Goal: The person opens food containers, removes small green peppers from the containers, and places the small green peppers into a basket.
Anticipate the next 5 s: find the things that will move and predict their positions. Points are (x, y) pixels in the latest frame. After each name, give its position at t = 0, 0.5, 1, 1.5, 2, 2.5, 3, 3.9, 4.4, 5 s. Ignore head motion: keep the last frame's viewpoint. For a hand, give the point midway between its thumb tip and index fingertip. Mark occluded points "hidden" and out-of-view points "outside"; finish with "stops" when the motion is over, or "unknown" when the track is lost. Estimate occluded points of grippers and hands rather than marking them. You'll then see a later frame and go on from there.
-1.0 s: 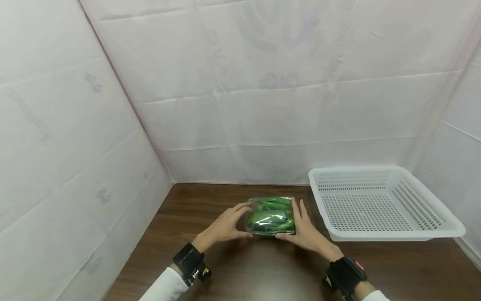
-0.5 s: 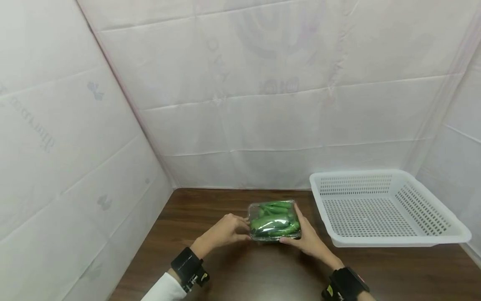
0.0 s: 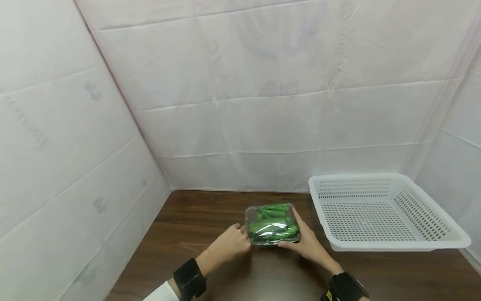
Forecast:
large thick green pepper: (268, 227) (268, 225) (268, 224) (265, 228) (267, 230) (267, 230) (263, 231) (265, 228) (268, 219) (279, 191)
left hand: (238, 242) (240, 234) (243, 234) (239, 236) (241, 240) (249, 237) stops
right hand: (281, 225) (282, 225) (292, 239) (294, 227) (298, 201) (272, 210) (259, 232) (263, 229) (264, 221) (276, 193)

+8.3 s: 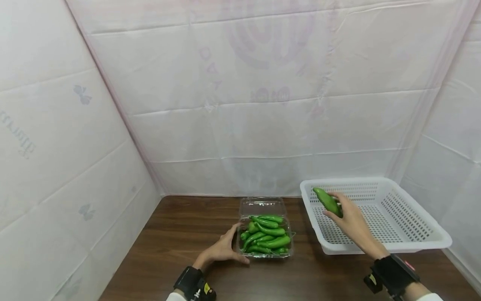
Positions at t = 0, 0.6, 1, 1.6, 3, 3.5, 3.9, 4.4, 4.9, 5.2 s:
large thick green pepper: (328, 201) (332, 213) (327, 219) (327, 228) stops
pair of slender green peppers: (276, 242) (276, 242) (276, 242) (276, 242) (272, 244) (272, 244) (271, 243) (275, 230) (278, 219) (283, 217)
right hand: (322, 203) (325, 214) (321, 220) (320, 216) (264, 248) (264, 248) (264, 246) (264, 231) (268, 219) (272, 217)

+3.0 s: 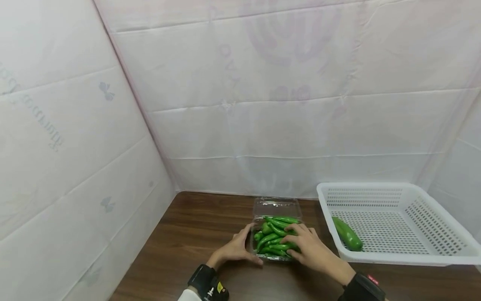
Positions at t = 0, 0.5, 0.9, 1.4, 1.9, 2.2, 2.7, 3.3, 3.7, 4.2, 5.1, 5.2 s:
pair of slender green peppers: (285, 246) (285, 246) (284, 245) (289, 232) (292, 221) (297, 220) (305, 218) (314, 212) (322, 207) (326, 207) (342, 206) (343, 206)
right hand: (277, 250) (277, 250) (277, 248) (278, 233) (283, 220) (287, 219) (295, 218) (304, 213) (312, 206) (317, 205) (332, 207) (335, 206)

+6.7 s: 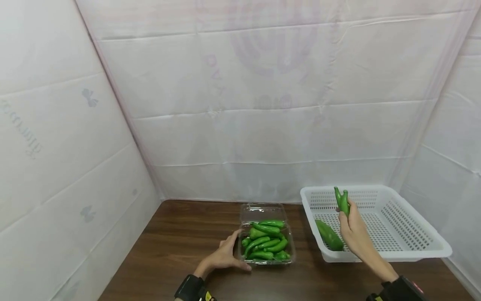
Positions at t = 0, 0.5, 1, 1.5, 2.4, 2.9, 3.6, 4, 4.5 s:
pair of slender green peppers: (343, 203) (345, 211) (343, 226) (343, 229) (342, 238) stops
right hand: (337, 205) (339, 208) (336, 227) unknown

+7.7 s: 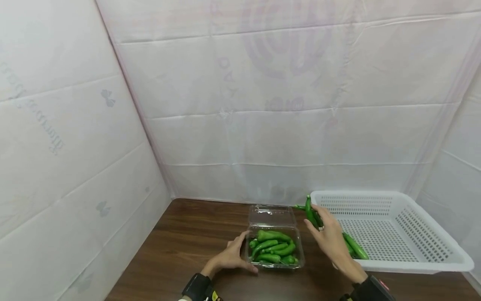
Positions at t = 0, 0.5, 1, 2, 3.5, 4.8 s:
pair of curved green peppers: (312, 214) (317, 213) (328, 205) (357, 203) hidden (367, 247)
right hand: (303, 214) (308, 213) (319, 206) (348, 205) (347, 233) (256, 237)

